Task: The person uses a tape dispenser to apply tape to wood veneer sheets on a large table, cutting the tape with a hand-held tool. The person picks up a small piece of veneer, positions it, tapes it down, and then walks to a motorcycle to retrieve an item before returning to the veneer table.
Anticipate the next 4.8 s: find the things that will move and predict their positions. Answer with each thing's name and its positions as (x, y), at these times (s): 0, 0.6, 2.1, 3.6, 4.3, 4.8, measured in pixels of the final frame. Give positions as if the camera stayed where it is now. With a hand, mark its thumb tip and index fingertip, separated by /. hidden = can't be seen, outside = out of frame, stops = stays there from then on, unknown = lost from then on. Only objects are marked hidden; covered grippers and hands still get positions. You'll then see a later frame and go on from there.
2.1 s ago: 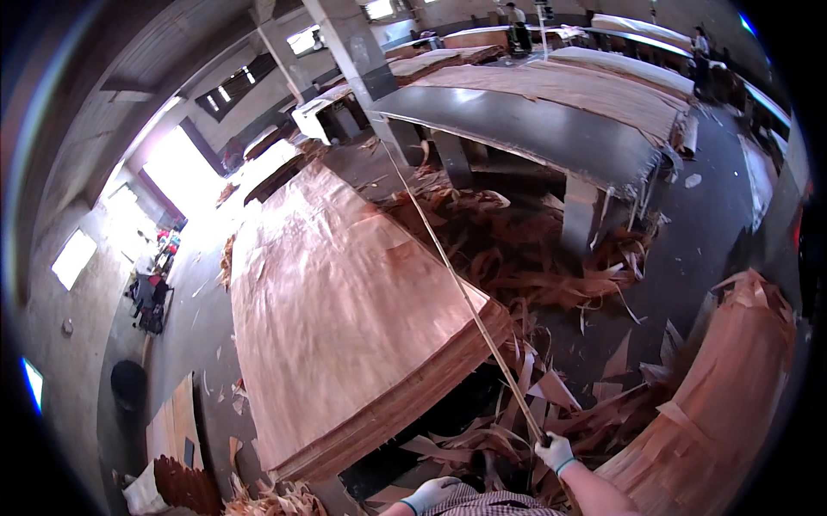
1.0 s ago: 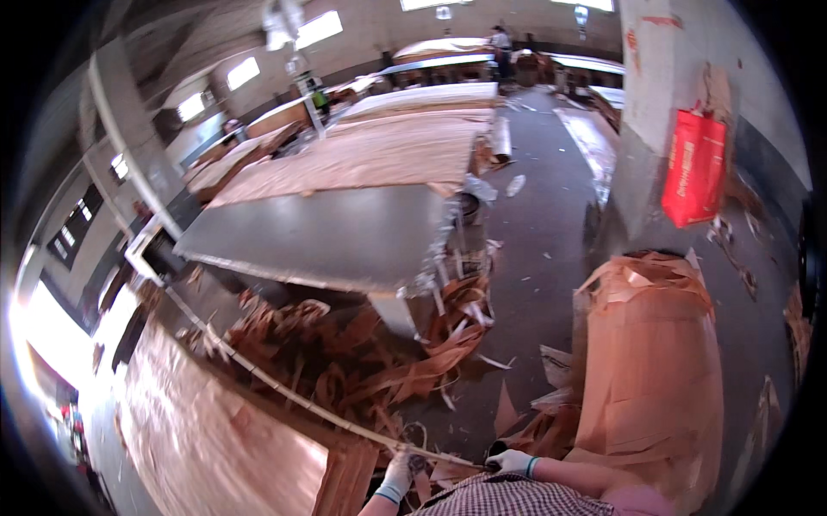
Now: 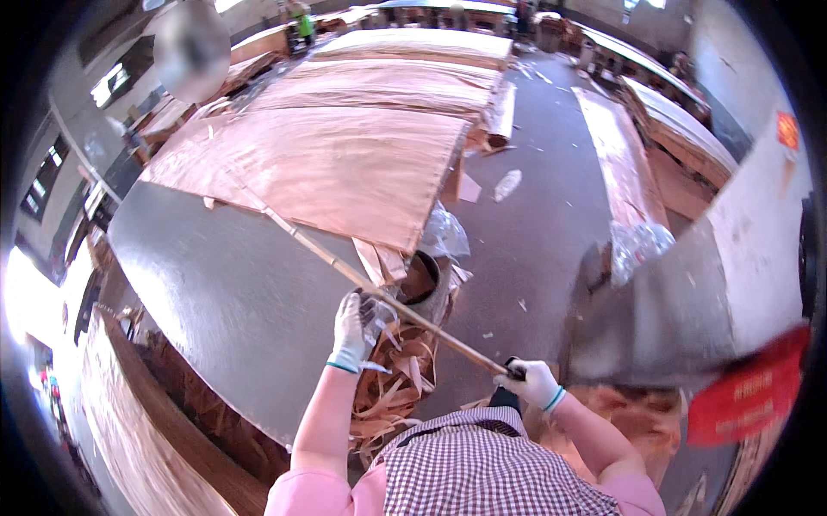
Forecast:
long bamboo stick: (339, 266) (367, 170) (358, 130) (340, 141) (343, 136) (350, 131)
small black cutting tool: (514, 372) (489, 221) (466, 187) (476, 195) (480, 185) (483, 182)
left hand: (354, 297)/(360, 291) (369, 256)/(369, 252) (407, 199)/(393, 201) (392, 264)/(371, 276) (383, 259)/(361, 271) (372, 255)/(344, 264)
right hand: (497, 382)/(509, 377) (485, 229)/(485, 231) (467, 188)/(463, 191) (475, 199)/(476, 203) (479, 190)/(480, 194) (482, 185)/(484, 191)

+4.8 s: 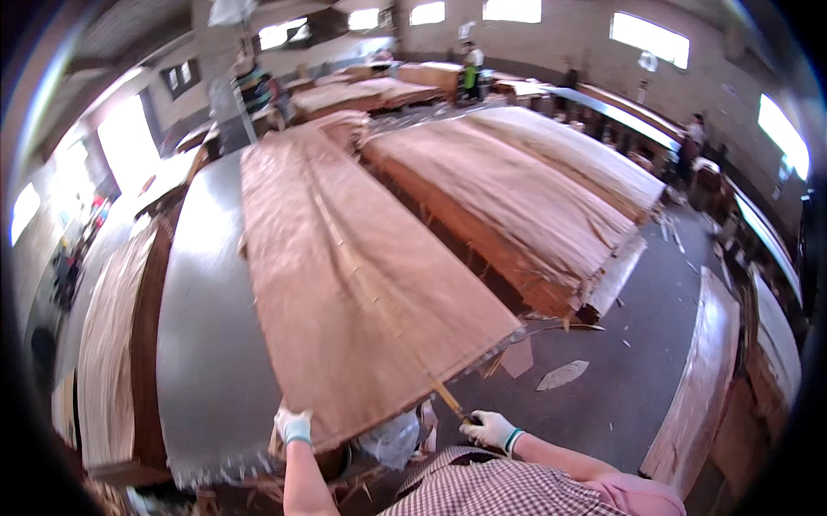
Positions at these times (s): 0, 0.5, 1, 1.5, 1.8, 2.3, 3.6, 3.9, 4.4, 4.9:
long bamboo stick: (362, 277) (376, 286) (379, 270) (380, 272) (374, 274) (388, 285) (246, 329) (193, 359) (179, 354) (198, 419)
large wood veneer sheet: (355, 277) (355, 277) (358, 289) (355, 292) (359, 290) (361, 269) (350, 277) (341, 296) (320, 288) (319, 308)
small black cutting tool: (472, 421) (497, 410) (515, 399) (510, 399) (504, 405) (469, 393) (415, 415) (476, 436) (365, 380) (350, 388)
left hand: (310, 411)/(286, 399) (297, 412)/(295, 412) (288, 396)/(280, 390) (291, 407)/(290, 394) (277, 392)/(296, 395) (380, 308)/(373, 298) (274, 354)/(272, 341) (229, 427)/(225, 410) (204, 404)/(200, 387) (280, 414)/(252, 389)
right hand: (462, 428)/(467, 429) (484, 419)/(488, 420) (500, 406)/(505, 408) (495, 407)/(501, 409) (489, 413)/(495, 414) (459, 403)/(458, 402) (414, 417)/(403, 419) (497, 419)/(477, 420) (364, 381)/(364, 375) (360, 395)/(358, 378)

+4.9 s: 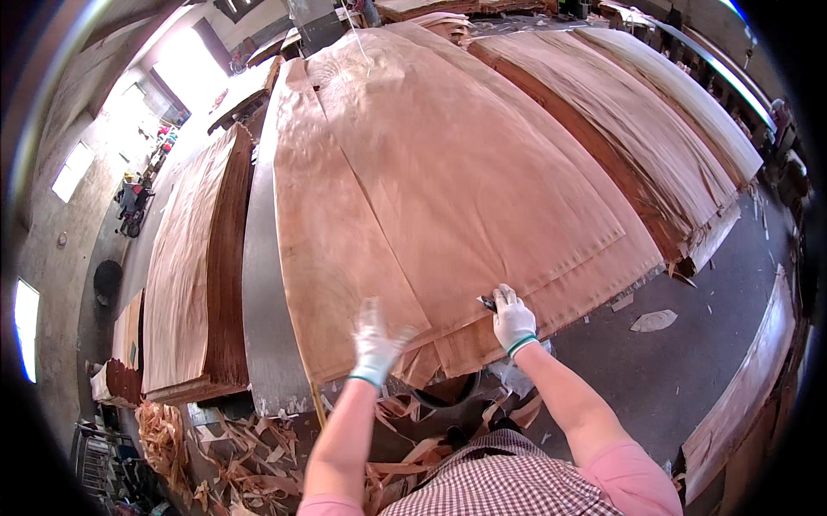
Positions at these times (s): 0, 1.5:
long bamboo stick: (297, 342) (274, 260)
large wood veneer sheet: (433, 206) (352, 232)
small black cutting tool: (488, 303) (349, 412)
left hand: (403, 331)/(371, 301) (233, 389)/(236, 388)
right hand: (499, 312)/(499, 292) (340, 412)/(346, 406)

